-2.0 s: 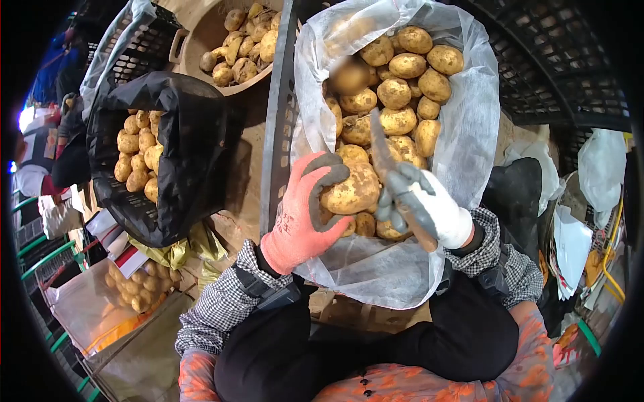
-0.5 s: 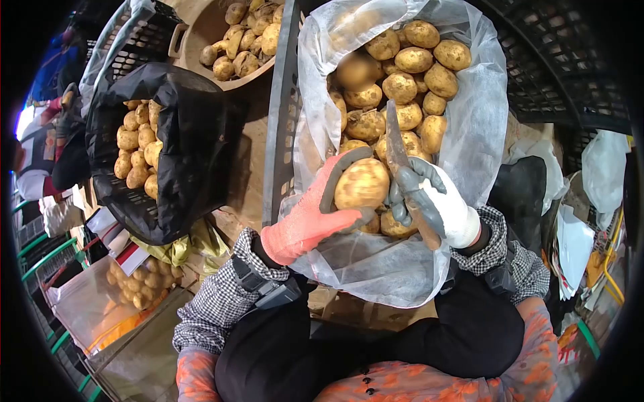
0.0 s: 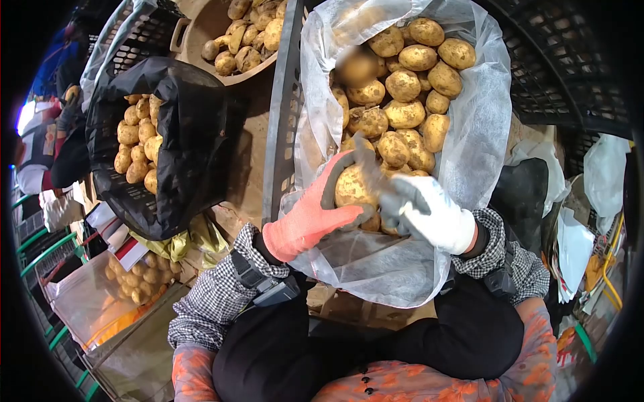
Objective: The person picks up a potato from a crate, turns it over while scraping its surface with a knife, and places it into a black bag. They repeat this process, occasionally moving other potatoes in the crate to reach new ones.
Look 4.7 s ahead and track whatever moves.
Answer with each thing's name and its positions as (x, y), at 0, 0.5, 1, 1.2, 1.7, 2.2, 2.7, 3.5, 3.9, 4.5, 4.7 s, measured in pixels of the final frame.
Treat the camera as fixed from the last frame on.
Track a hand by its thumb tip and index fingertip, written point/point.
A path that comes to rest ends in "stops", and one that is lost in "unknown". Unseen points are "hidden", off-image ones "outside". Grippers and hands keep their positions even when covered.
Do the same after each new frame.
knife with wooden handle: (380, 187) (374, 199) (411, 173) (397, 180) (382, 193) (408, 175) (393, 187) (457, 180) (461, 175) (467, 168) (416, 176)
yellow potato: (356, 191) (359, 193) (358, 181) (356, 184) (357, 195) (357, 187) (353, 202) (172, 160) hidden hidden hidden
large round yellow potato: (356, 149) (356, 149) (356, 149) (356, 149) (356, 149) (356, 149) (356, 149) (356, 149) (356, 149) (398, 153) (368, 181)
left hand: (362, 216)/(360, 155) (361, 227)/(356, 164) (359, 207)/(358, 142) (361, 208)/(360, 151) (353, 208)/(356, 157) (354, 198)/(357, 154) (344, 192)/(358, 171) (134, 164)/(179, 130) (364, 178)/(370, 147) (401, 170)/(399, 130) (362, 194)/(356, 137)
right hand: (395, 211)/(381, 194) (390, 208)/(380, 187) (409, 178)/(391, 176) (398, 181)/(387, 192) (396, 206)/(386, 203) (407, 181)/(385, 188) (400, 183)/(385, 198) (462, 144)/(444, 152) (480, 127)/(462, 139) (481, 131)/(459, 145) (423, 178)/(410, 184)

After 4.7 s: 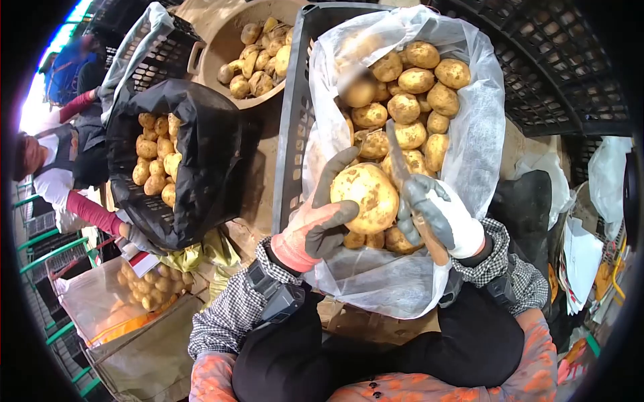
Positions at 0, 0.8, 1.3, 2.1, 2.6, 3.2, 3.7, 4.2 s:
knife with wooden handle: (409, 193) (401, 197) (422, 179) (377, 221) (421, 186) (411, 192) (415, 189) (428, 189)
large round yellow potato: (364, 198) (358, 194) (364, 205) (362, 204) (379, 196) (368, 205) (376, 211) (352, 201)
left hand: (356, 209)/(355, 159) (363, 205)/(350, 164) (353, 212)/(359, 171) (362, 228)/(354, 168) (364, 228)/(359, 167) (366, 246)/(360, 166) (366, 247)/(365, 171) (335, 226)/(331, 166)
right hand: (414, 194)/(403, 200) (380, 227)/(399, 202) (413, 187)/(406, 165) (394, 222)/(388, 221) (413, 182)/(401, 171) (399, 197)/(393, 182) (403, 188)/(397, 176) (424, 185)/(414, 176)

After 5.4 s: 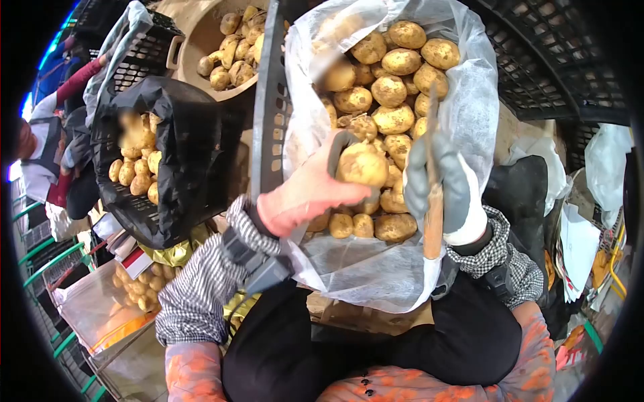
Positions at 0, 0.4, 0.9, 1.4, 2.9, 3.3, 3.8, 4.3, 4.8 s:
knife with wooden handle: (434, 176) (370, 193) (388, 190) (382, 200) (404, 222) (421, 199) (410, 204) (399, 209) (389, 185)
dirt-speckled yellow potato: (362, 168) (339, 194) (340, 183) (342, 194) (359, 207) (400, 187) (339, 216) (312, 179) (338, 186)
left hand: (373, 194)/(366, 146) (348, 213)/(337, 161) (349, 208)/(340, 149) (357, 215)/(348, 161) (368, 236)/(358, 157) (251, 234)/(210, 170) (347, 250)/(342, 174) (320, 196)/(306, 144) (353, 219)/(347, 153)
right hand: (444, 146)/(415, 161) (380, 208)/(366, 191) (388, 185)/(376, 187) (375, 202)/(378, 211) (388, 192)/(381, 149) (428, 161)/(394, 167) (408, 183)/(403, 149) (401, 183)/(383, 178) (394, 188)/(383, 201)

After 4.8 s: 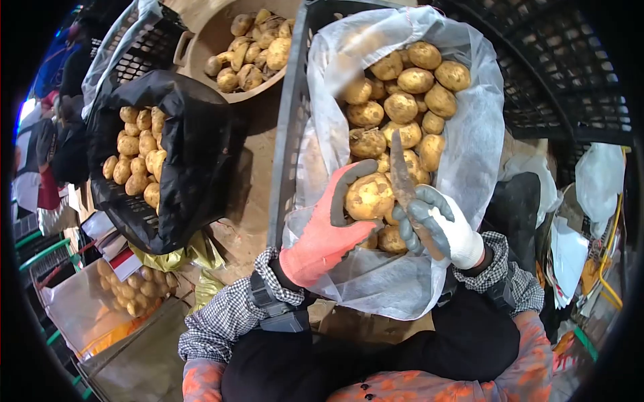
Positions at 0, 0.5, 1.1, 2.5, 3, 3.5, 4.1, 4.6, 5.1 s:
knife with wooden handle: (410, 199) (405, 203) (386, 226) (389, 232) (482, 182) (459, 184) (460, 182) (462, 179) (468, 184)
dirt-speckled yellow potato: (369, 198) (371, 203) (373, 212) (375, 219) (365, 209) (187, 235) hidden hidden hidden
left hand: (380, 231)/(373, 167) (368, 227)/(368, 174) (356, 229)/(371, 182) (379, 252)/(374, 176) (378, 244)/(354, 158) (159, 234)/(183, 192) unknown
right hand: (416, 202)/(402, 213) (408, 217)/(394, 220) (401, 243)/(390, 242) (406, 246)/(398, 228) (481, 187)/(468, 189) (470, 176)/(474, 151) (463, 167)/(468, 141) (460, 196)/(463, 175) (461, 209)/(468, 192)

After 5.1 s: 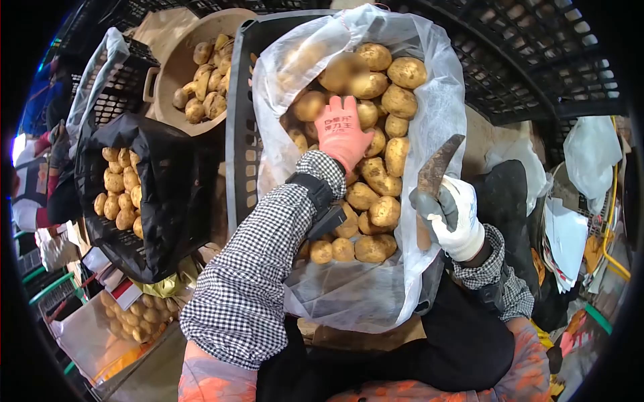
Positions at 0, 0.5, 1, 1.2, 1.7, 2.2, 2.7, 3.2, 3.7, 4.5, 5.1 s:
knife with wooden handle: (427, 189) (434, 193) (356, 232) (354, 235) (363, 231) (364, 229) (423, 206) (418, 201) (409, 193) (421, 193) (358, 227)
dirt-speckled yellow potato: (363, 114) (323, 214) (324, 233) (324, 234) (328, 239) (326, 239) (233, 250) hidden hidden hidden hidden
oval yellow potato: (322, 127) (322, 127) (322, 127) (322, 127) (322, 127) (322, 127) (322, 127) (322, 127) (322, 127) (322, 127) (325, 229)
left hand: (370, 135)/(348, 98) (320, 242)/(319, 179) (323, 264)/(325, 206) (329, 265)/(326, 207) (331, 267)/(333, 212) (326, 263)/(331, 212) (245, 280)/(244, 269) unknown
right hand: (421, 217)/(428, 197) (432, 208)/(413, 197) (367, 251)/(352, 243) (365, 254)/(355, 246) (367, 249)/(358, 252) (366, 240)/(360, 250) (424, 186)/(421, 160) (410, 162)/(407, 141) (410, 201)/(397, 197) (420, 196)/(409, 178) (358, 232)/(358, 244)

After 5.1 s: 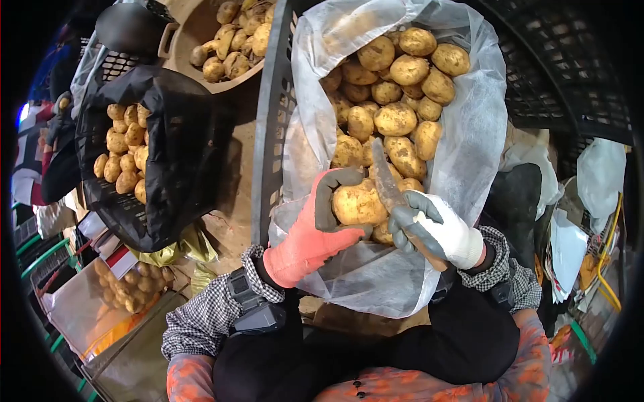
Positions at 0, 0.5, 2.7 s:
left hand: (357, 237)/(355, 176) (357, 234)/(361, 177) (366, 220)/(367, 176)
right hand: (398, 211)/(393, 224) (402, 217)/(388, 218) (415, 229)/(398, 221)

